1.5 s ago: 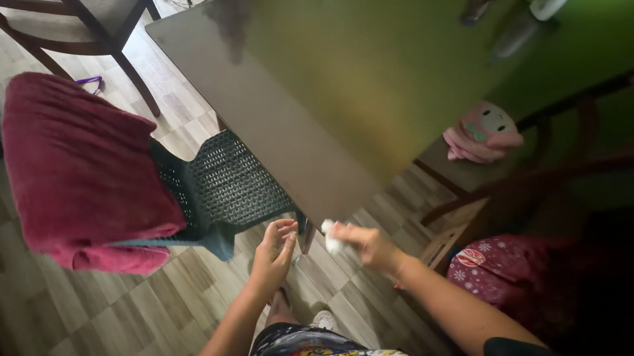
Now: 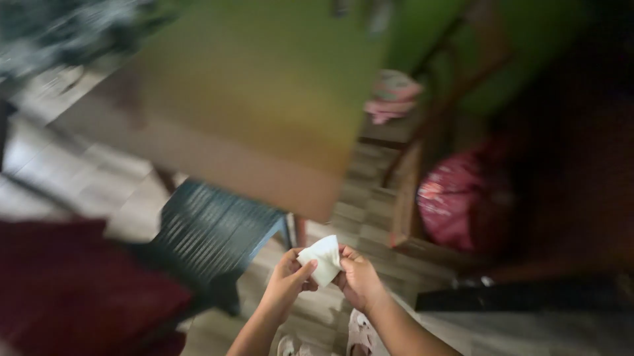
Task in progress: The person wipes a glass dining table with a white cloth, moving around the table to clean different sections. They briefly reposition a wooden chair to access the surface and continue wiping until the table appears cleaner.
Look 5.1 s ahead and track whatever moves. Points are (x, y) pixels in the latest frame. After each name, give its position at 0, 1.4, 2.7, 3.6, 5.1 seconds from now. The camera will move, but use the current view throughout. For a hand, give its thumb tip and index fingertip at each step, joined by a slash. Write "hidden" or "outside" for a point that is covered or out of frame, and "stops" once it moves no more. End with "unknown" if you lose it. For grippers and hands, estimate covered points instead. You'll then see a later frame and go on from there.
white cloth: (321, 259) (293, 165) hidden hidden hidden
left hand: (313, 261)/(313, 253) (245, 259)/(249, 254) outside outside outside
right hand: (337, 253)/(327, 244) (298, 166)/(300, 162) outside outside outside

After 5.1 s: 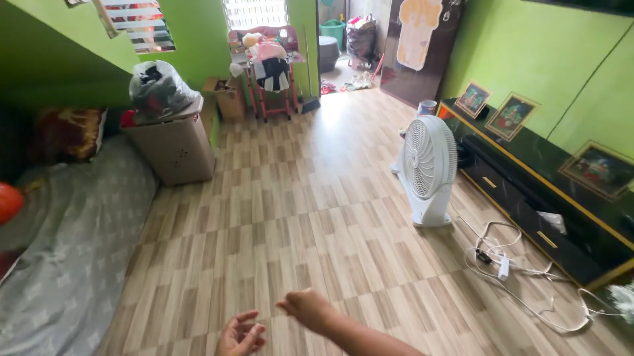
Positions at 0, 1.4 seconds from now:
left hand: (260, 322)/(257, 311) (329, 85)/(328, 82)
right hand: (277, 303)/(291, 311) (357, 89)/(356, 91)

